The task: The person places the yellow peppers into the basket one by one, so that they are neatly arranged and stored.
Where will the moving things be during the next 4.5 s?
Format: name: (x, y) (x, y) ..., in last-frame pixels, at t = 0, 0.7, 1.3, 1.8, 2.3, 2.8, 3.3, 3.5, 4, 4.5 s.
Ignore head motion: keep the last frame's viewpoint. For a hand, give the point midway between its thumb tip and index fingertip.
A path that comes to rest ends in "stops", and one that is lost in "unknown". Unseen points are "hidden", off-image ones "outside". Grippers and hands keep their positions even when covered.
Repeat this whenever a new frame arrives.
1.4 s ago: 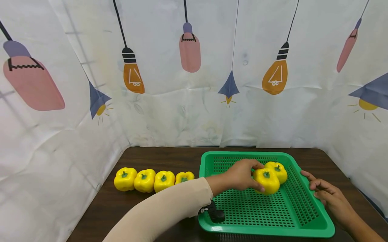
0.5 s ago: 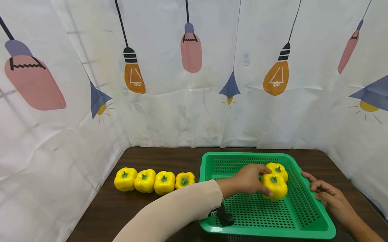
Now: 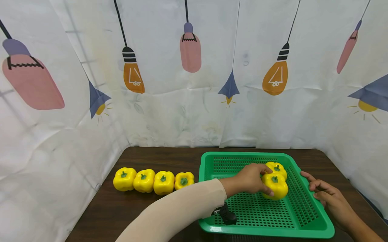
yellow bell pepper: (275, 186) (279, 189) (282, 190) (284, 191) stops
left hand: (269, 185) (273, 188) (276, 189) (277, 191) (278, 192) (279, 193) (277, 191) (273, 187) (262, 175) (241, 163)

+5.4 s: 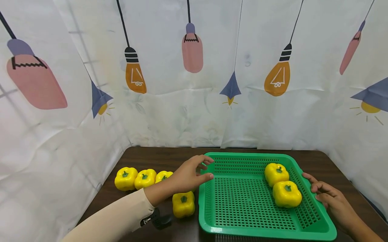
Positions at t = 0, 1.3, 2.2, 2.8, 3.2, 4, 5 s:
yellow bell pepper: (184, 204) (183, 203) (183, 203) (181, 193) (186, 188) (210, 190) (242, 201)
left hand: (208, 170) (176, 201) (175, 205) (170, 195) (175, 189) (200, 191) (234, 202)

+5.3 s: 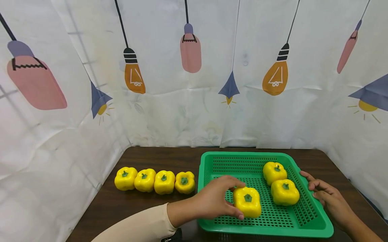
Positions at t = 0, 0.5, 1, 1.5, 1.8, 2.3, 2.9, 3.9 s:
yellow bell pepper: (247, 202) (258, 205) (267, 208) (274, 209) (280, 210) (287, 213) (295, 212) (296, 213)
left hand: (241, 204) (253, 207) (263, 210) (271, 211) (276, 212) (284, 216) (291, 215) (293, 215)

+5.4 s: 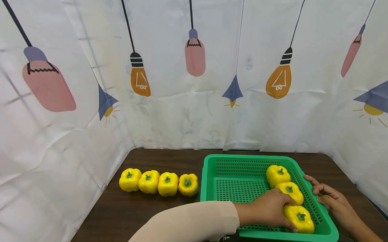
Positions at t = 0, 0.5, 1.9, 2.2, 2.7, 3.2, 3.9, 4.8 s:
left hand: (295, 221) (292, 219) (238, 189) (217, 182) (183, 170) (163, 166) (138, 166) (122, 173)

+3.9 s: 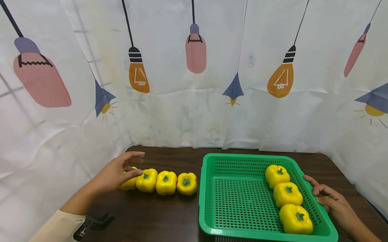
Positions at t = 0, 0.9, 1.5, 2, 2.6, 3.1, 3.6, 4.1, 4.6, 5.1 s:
yellow bell pepper: (129, 182) (129, 182) (128, 178) (126, 172) (130, 162) (142, 157) (162, 155) (183, 155) (195, 157) (211, 159)
left hand: (136, 165) (119, 172) (119, 177) (116, 171) (119, 160) (130, 155) (148, 153) (170, 153) (186, 155) (202, 157)

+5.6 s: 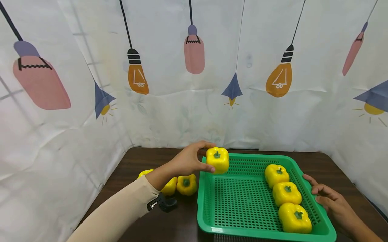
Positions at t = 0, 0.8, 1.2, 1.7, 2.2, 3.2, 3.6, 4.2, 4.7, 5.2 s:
yellow bell pepper: (218, 160) (230, 161) (238, 163) (243, 162) (248, 162) (255, 168) (256, 172) (258, 176) stops
left hand: (210, 158) (224, 160) (231, 161) (237, 162) (242, 162) (250, 168) (251, 173) (253, 176) stops

